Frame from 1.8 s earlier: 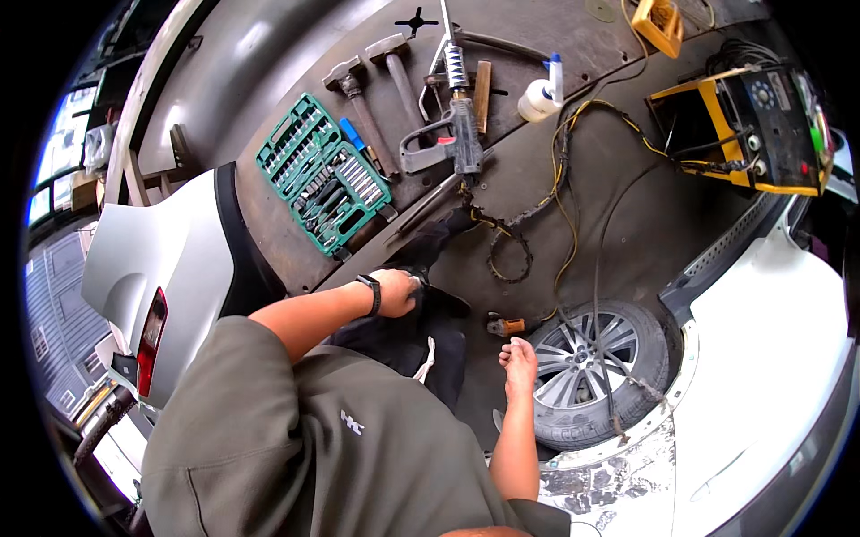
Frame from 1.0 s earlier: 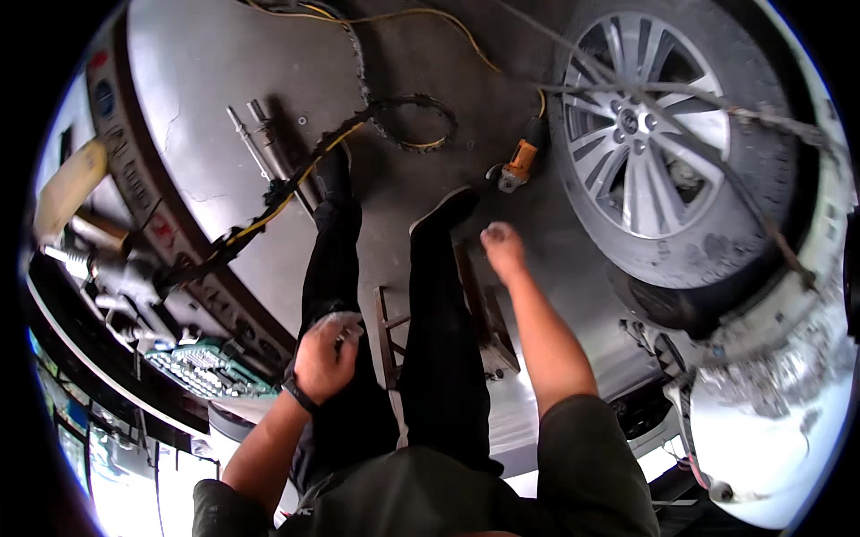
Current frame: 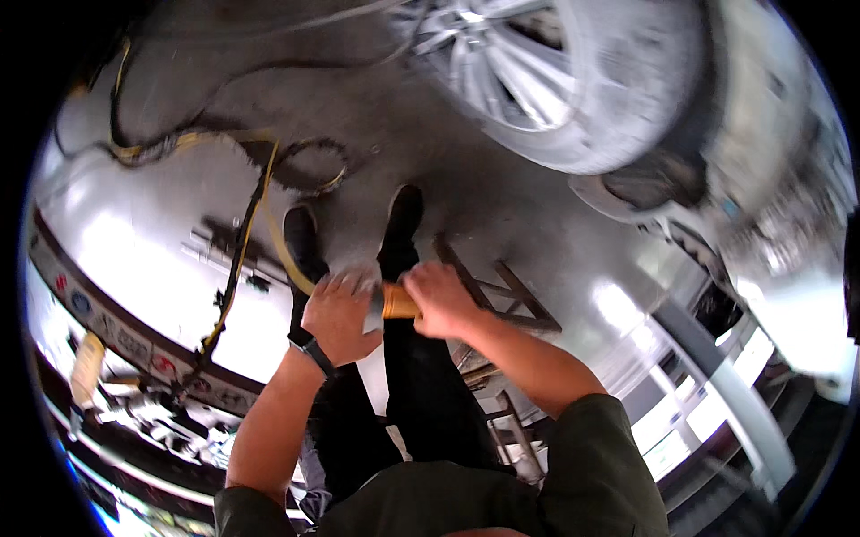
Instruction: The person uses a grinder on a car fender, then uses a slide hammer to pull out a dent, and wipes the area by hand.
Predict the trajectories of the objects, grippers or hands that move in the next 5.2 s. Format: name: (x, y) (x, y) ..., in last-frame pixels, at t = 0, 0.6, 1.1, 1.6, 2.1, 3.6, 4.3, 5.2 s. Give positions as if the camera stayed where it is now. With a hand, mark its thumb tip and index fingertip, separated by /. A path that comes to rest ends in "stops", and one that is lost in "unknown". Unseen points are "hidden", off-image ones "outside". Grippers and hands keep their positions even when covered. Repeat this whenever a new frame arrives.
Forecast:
orange angle grinder: (395, 301) (499, 391) (529, 341) (572, 337) (604, 298) (623, 298) (626, 301) (620, 297)
left hand: (374, 329)/(370, 295) (398, 414)/(365, 366) (449, 374)/(442, 328) (476, 398)/(488, 338) (533, 370)/(541, 307) (543, 389)/(562, 316) (545, 396)/(559, 318) (548, 398)/(563, 321)
right hand: (422, 317)/(412, 283) (458, 361)/(447, 312) (512, 348)/(526, 313) (571, 368)/(592, 306) (632, 327)/(632, 269) (676, 342)/(649, 270) (677, 346)/(650, 274) (684, 341)/(652, 271)

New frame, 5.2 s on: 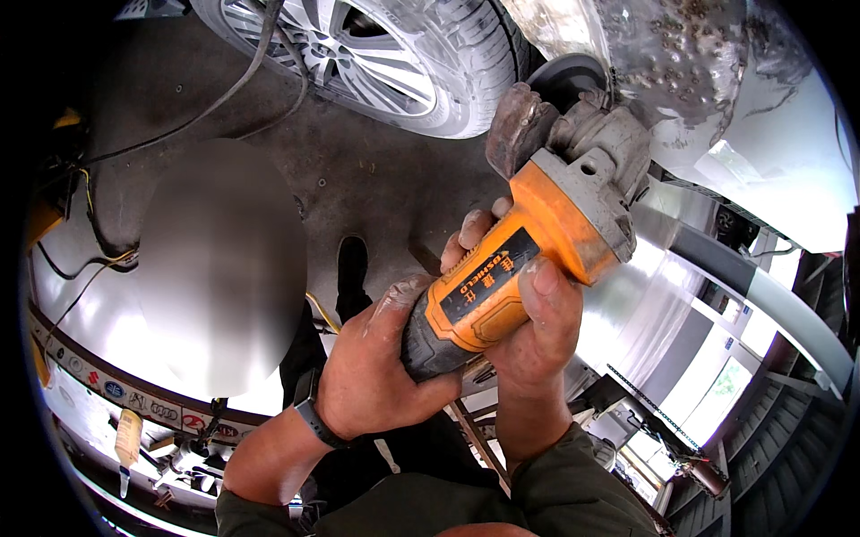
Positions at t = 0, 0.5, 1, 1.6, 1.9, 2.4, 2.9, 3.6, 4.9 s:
orange angle grinder: (521, 239) (522, 238) (521, 237) (524, 239) (525, 239) (526, 238) (527, 241) (524, 241) (531, 257)
right hand: (543, 262)/(497, 197) (544, 269)/(500, 199) (543, 263)/(503, 196) (551, 267)/(501, 198) (554, 263)/(499, 198) (554, 263)/(503, 196) (556, 264)/(506, 202) (550, 269)/(501, 204) (560, 277)/(511, 220)

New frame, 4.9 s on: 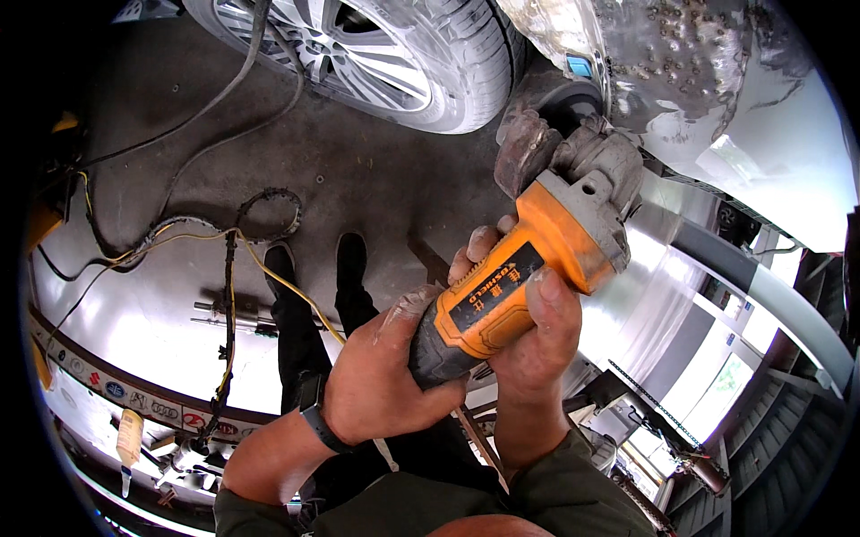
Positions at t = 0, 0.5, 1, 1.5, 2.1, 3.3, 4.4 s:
orange angle grinder: (524, 255) (520, 242) (516, 241) (512, 233) (519, 238) (535, 254) (497, 325)
left hand: (454, 374)/(438, 293) (450, 373)/(432, 286) (448, 373)/(430, 295) (443, 372)/(423, 286) (449, 377)/(422, 286) (458, 388)/(433, 296) (434, 413)/(417, 339)
right hand: (553, 276)/(503, 217) (550, 274)/(498, 206) (539, 271)/(494, 204) (543, 266)/(491, 199) (573, 280)/(493, 201) (577, 286)/(505, 217) (513, 344)/(484, 287)

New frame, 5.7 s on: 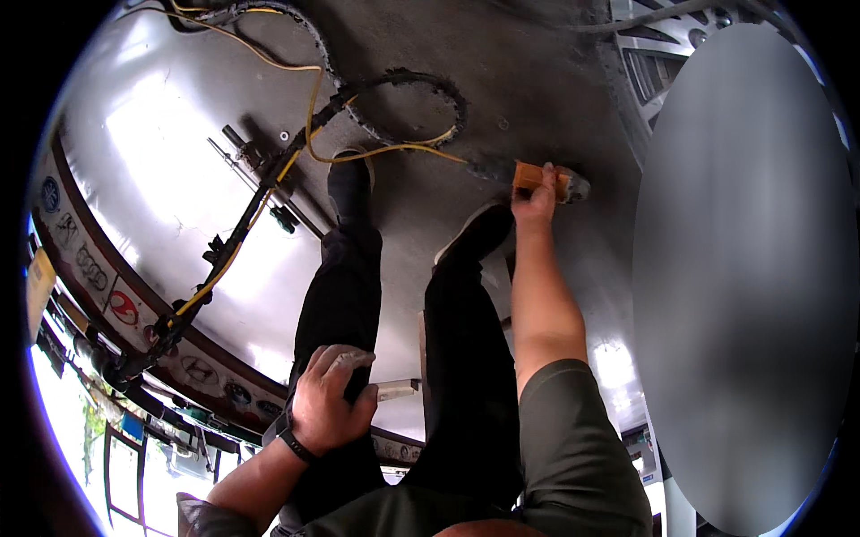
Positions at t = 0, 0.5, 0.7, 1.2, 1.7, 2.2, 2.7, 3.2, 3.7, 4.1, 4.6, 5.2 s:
slide hammer dent puller with pistol grip: hidden (72, 329) (72, 329) (81, 320) (90, 324) hidden outside (561, 465) (580, 478) (579, 484) (623, 492) (596, 499)
left hand: (364, 387)/(366, 359) (375, 383)/(369, 357) (326, 454)/(315, 435) (78, 309)/(93, 325) (87, 304)/(99, 313) unknown
right hand: (551, 164)/(546, 168) (511, 202)/(510, 196) (474, 235)/(472, 231) (277, 314)/(279, 302) (343, 348)/(346, 336) unknown

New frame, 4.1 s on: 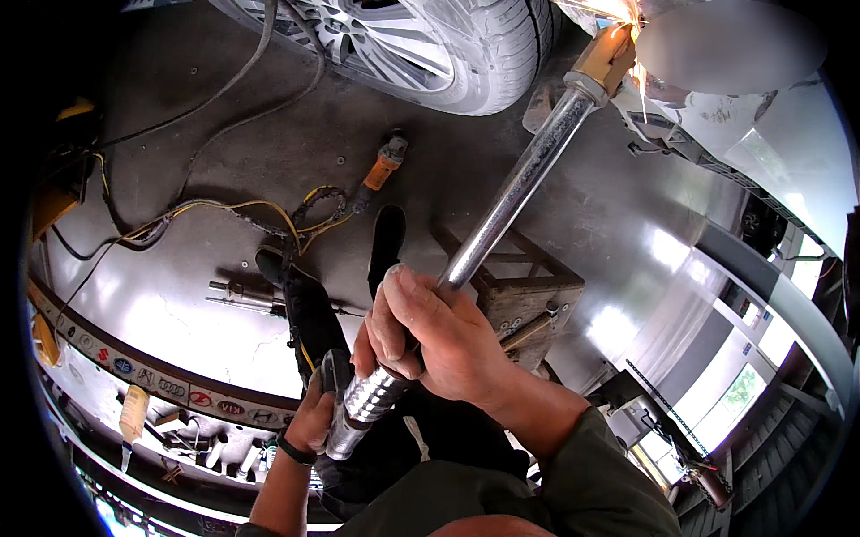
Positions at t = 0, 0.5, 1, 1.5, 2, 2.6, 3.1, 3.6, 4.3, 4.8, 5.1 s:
slide hammer dent puller with pistol grip: (423, 315) (451, 299) (433, 317) (391, 290) (432, 303) (427, 304) (429, 303) (432, 305) (445, 311) stops
left hand: (338, 389)/(341, 362) (331, 412)/(332, 388) (321, 407)/(336, 395) (260, 400)/(227, 388) (330, 388)/(300, 366) (345, 392)/(345, 378) (340, 391)/(344, 381) (338, 397)/(341, 385) (337, 417)/(332, 401) (341, 411)/(348, 398) (345, 409)/(354, 389)
right hand: (403, 268)/(396, 348) (491, 155)/(427, 140) (435, 246)/(399, 215) (391, 292)/(376, 235) (416, 304)/(434, 285) (419, 304)/(433, 284) (420, 303)/(432, 290) (420, 309)/(436, 294) (415, 344)/(402, 325) (372, 357)/(367, 352) (385, 346)/(374, 349)

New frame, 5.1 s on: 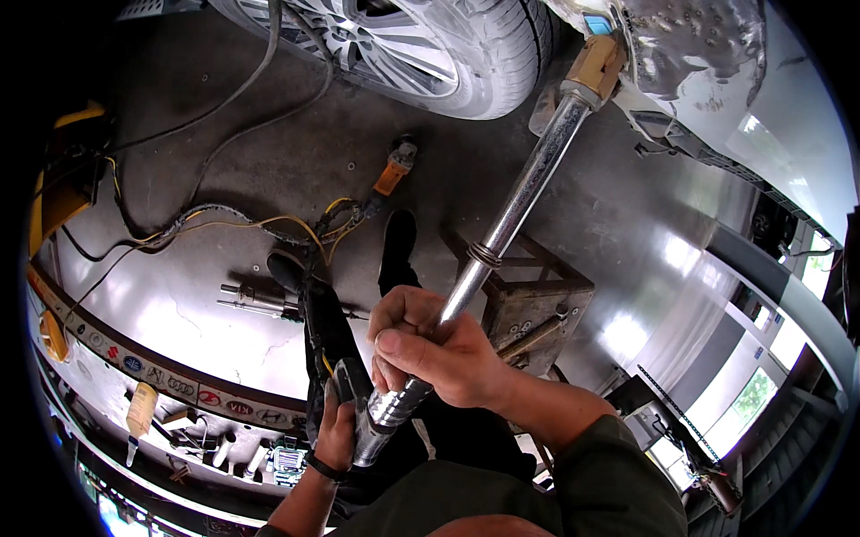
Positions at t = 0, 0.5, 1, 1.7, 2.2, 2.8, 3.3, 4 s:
slide hammer dent puller with pistol grip: (450, 311) (448, 319) (439, 378) (454, 332) (450, 332) (450, 330) (449, 331) (465, 304)
left hand: (353, 408)/(362, 389) (347, 418)/(367, 408) (336, 437)/(337, 417) (360, 416)/(365, 389) (349, 412)/(363, 389) (354, 409)/(367, 392) (355, 410)/(371, 393) (350, 417)/(364, 401)
right hand: (387, 338)/(378, 342) (390, 361)/(381, 351) (367, 440)/(357, 428) (390, 371)/(385, 363) (385, 369)/(381, 363) (382, 365)/(380, 362) (381, 367)/(377, 364) (562, 100)/(471, 93)

